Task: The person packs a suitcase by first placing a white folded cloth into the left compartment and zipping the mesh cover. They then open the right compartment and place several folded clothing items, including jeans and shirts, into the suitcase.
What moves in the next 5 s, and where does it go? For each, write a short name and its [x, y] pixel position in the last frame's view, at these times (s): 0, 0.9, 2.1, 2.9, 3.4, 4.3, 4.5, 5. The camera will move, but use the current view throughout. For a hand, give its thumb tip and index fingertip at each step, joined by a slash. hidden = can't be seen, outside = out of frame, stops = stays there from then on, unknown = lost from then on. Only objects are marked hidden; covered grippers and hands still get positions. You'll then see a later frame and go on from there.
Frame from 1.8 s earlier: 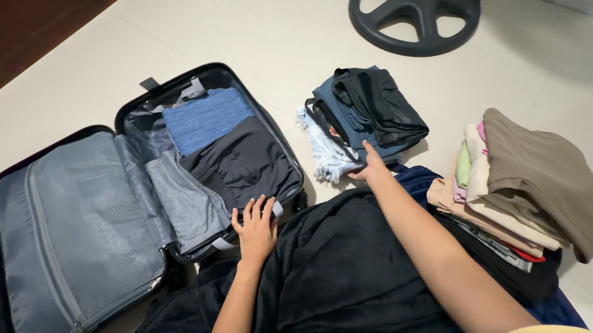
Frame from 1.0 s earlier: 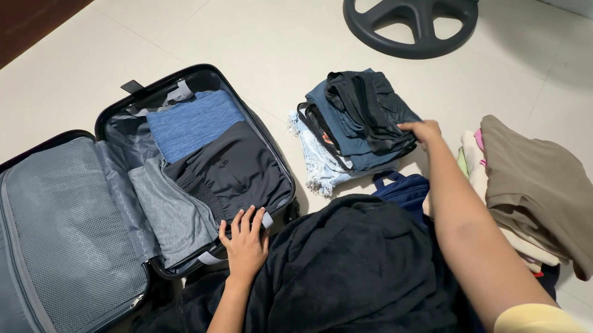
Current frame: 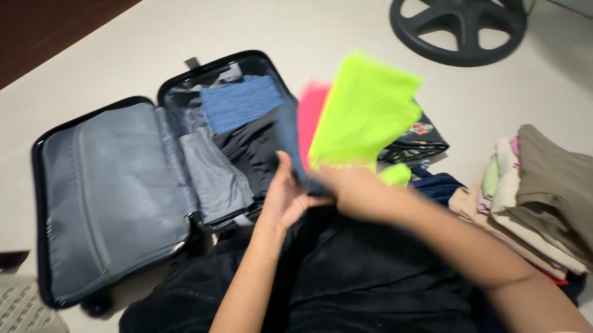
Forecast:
folded teal and black shorts: [290, 139] [219, 210] [196, 207] [140, 204] stops
folded pink and neon green shorts: [357, 120] [128, 188] [113, 218] [170, 177] [255, 136] [292, 137] stops
folded blue denim shorts: [241, 102] [241, 102] [241, 102] [241, 102] [241, 102] [241, 102] [241, 102] [253, 85]
left hand: [289, 162]/[310, 158] [132, 227]/[138, 206] [86, 245]/[88, 233] [145, 192]/[134, 160] [266, 130]/[243, 91] [251, 97]/[244, 91] [238, 99]/[215, 104] [237, 95]/[226, 110]
right hand: [333, 193]/[309, 170] [208, 287]/[188, 264] [211, 298]/[200, 277] [263, 190]/[263, 188] [322, 137]/[314, 148] [288, 174]/[297, 133] stops

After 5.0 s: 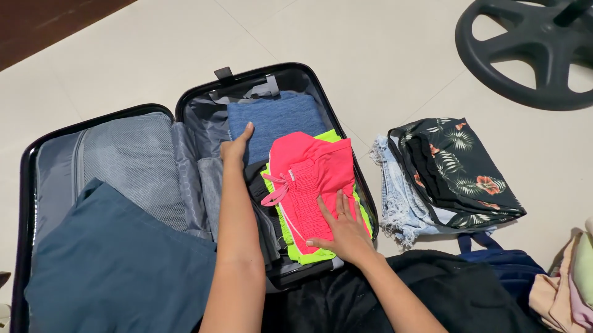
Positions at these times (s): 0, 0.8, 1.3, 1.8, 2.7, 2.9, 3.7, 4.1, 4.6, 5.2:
folded blue denim shorts: [276, 120] [275, 85] [310, 104] [345, 176] [413, 173] [423, 184] [436, 183] stops
black floral shorts: [454, 171] [454, 171] [454, 171] [437, 168] outside outside [359, 215] [297, 240] [293, 229] [315, 230]
left hand: [253, 127]/[236, 138] [258, 95]/[237, 66] [285, 98]/[267, 74] [321, 169]/[311, 149] [380, 159]/[391, 154] [383, 194]/[351, 172] [313, 213]/[315, 198] [264, 258]/[265, 235] [265, 254]/[250, 222] [354, 286]/[331, 220]
right hand: [307, 244]/[320, 196] [300, 237]/[309, 199] [460, 191]/[475, 184] [486, 191]/[487, 193] outside outside [468, 225]/[407, 195] [333, 228]/[325, 218] [332, 226]/[346, 198] [347, 212]/[320, 216]

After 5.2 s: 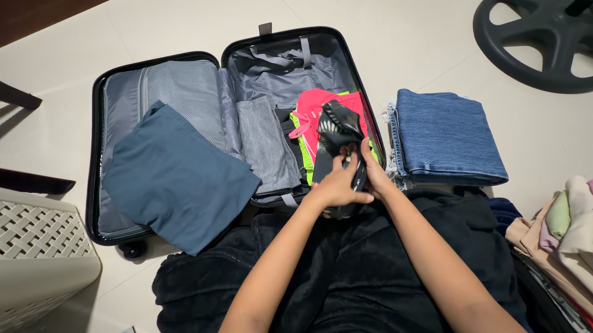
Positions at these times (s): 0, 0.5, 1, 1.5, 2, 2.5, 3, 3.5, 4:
folded teal and black shorts: [176, 178] [176, 178] [176, 178] [176, 178] [247, 233] [289, 182] [319, 136] [332, 113] [347, 91]
black floral shorts: [338, 153] [331, 154] [265, 145] [174, 181] [182, 185] [234, 136] [254, 99] [272, 88] [284, 73]
gray suitcase strap: [285, 57] [285, 57] [285, 57] [285, 57] [285, 57] [285, 57] [304, 72] [290, 25] [297, 10]
left hand: [368, 196]/[352, 146] [336, 165]/[318, 151] [240, 172]/[213, 137] [164, 209]/[150, 217] [158, 213]/[167, 207] [216, 146]/[221, 141] [254, 107]/[242, 98] [278, 87]/[270, 85] [301, 82]/[297, 87]
right hand: [365, 140]/[343, 150] [347, 147]/[345, 143] [289, 146]/[281, 101] [209, 171]/[228, 137] [211, 172]/[211, 177] [274, 110]/[269, 123] [322, 71]/[331, 71] [316, 12]/[316, 21] outside

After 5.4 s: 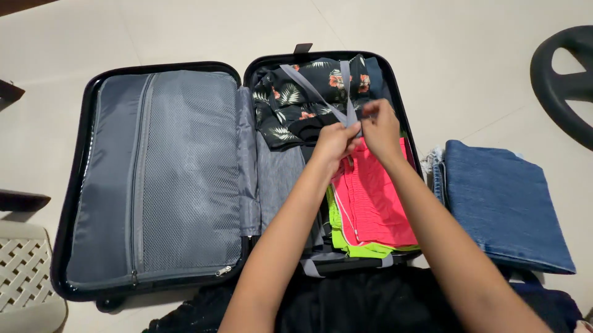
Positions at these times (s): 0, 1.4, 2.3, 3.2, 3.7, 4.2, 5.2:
open hard-shell suitcase: [246, 171] [246, 171] [244, 174] [227, 109] [212, 82] [191, 57] [179, 75]
gray suitcase strap: [345, 116] [314, 128] [314, 128] [314, 128] [314, 128] [314, 128] hidden
gray suitcase strap: [311, 268] [309, 259] [259, 65] stops
left hand: [357, 126]/[355, 132] [293, 244]/[309, 235] [230, 287]/[231, 256] [242, 194]/[240, 172] [228, 161]/[225, 138] [207, 134]/[204, 112] [295, 217]/[301, 199]
right hand: [369, 121]/[367, 107] [308, 295]/[313, 276] [327, 269]/[322, 258] [309, 166]/[310, 155] [294, 130]/[296, 119] [275, 109]/[280, 98] [300, 217]/[305, 189]

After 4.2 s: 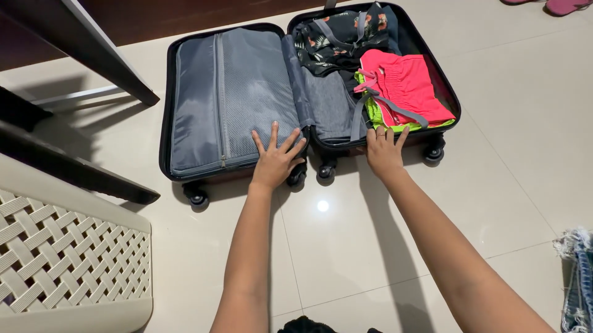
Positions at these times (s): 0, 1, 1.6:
open hard-shell suitcase: [301, 91] [289, 105] [289, 105]
left hand: [303, 161]/[305, 140] [398, 266]/[410, 247] outside
right hand: [367, 146]/[374, 136] [401, 266]/[410, 236] outside

